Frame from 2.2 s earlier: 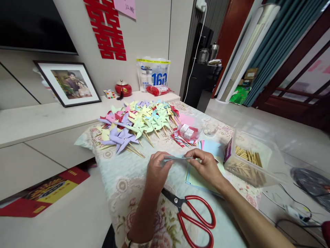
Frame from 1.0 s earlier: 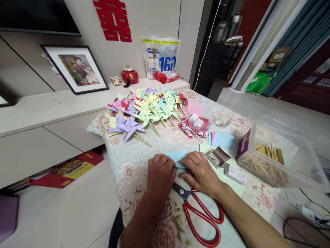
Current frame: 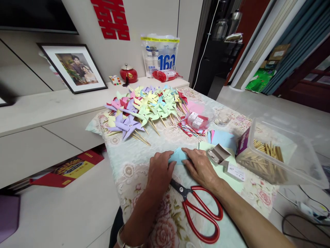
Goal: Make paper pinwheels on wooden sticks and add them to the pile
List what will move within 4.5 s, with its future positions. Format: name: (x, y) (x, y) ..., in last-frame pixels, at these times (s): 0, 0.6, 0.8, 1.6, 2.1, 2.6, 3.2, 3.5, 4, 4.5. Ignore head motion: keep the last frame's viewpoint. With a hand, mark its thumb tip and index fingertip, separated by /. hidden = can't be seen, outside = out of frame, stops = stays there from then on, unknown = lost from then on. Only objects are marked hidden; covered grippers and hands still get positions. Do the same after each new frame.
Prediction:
right hand: (185, 160)/(181, 151) (187, 159)/(184, 150) (186, 160)/(184, 151) (183, 170)/(181, 169) (184, 170)/(184, 171) (186, 165)/(185, 162) (186, 162)/(182, 161) (186, 162)/(181, 152) (185, 161)/(184, 143) (187, 156)/(186, 147)

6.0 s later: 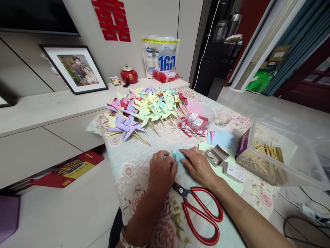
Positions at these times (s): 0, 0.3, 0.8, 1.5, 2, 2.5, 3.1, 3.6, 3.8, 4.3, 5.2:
light blue paper square: (178, 156) (177, 157) (176, 155) (175, 154) (176, 155) (178, 158) (180, 160) (181, 164) (182, 170) (180, 164) (164, 134)
left hand: (174, 162)/(174, 165) (174, 164)/(174, 164) (173, 162)/(176, 159) (171, 161)/(176, 160) (169, 161)/(175, 159) (173, 159)/(176, 159) (177, 161)/(178, 163) (171, 162)/(179, 150) (178, 164)/(185, 156) (175, 160)/(176, 160) (165, 138)/(160, 140)
right hand: (182, 159)/(178, 154) (182, 159)/(178, 154) (183, 158)/(177, 150) (181, 161)/(177, 160) (181, 164)/(179, 164) (184, 161)/(178, 160) (183, 158)/(183, 163) (186, 156)/(187, 159) (184, 163)/(183, 160) (185, 161)/(180, 165) (178, 194)/(180, 192)

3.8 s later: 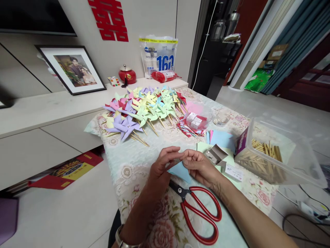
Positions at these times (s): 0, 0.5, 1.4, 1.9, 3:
light blue paper square: (180, 170) (178, 164) (162, 134) (171, 140) (179, 151)
left hand: (177, 164)/(184, 156) (173, 160)/(174, 160) (163, 138)/(158, 140) (173, 142)/(170, 143) (182, 146)/(178, 141)
right hand: (183, 163)/(182, 160) (183, 161)/(179, 165) (176, 194)/(179, 192) (185, 145)/(184, 149) (185, 149)/(184, 135)

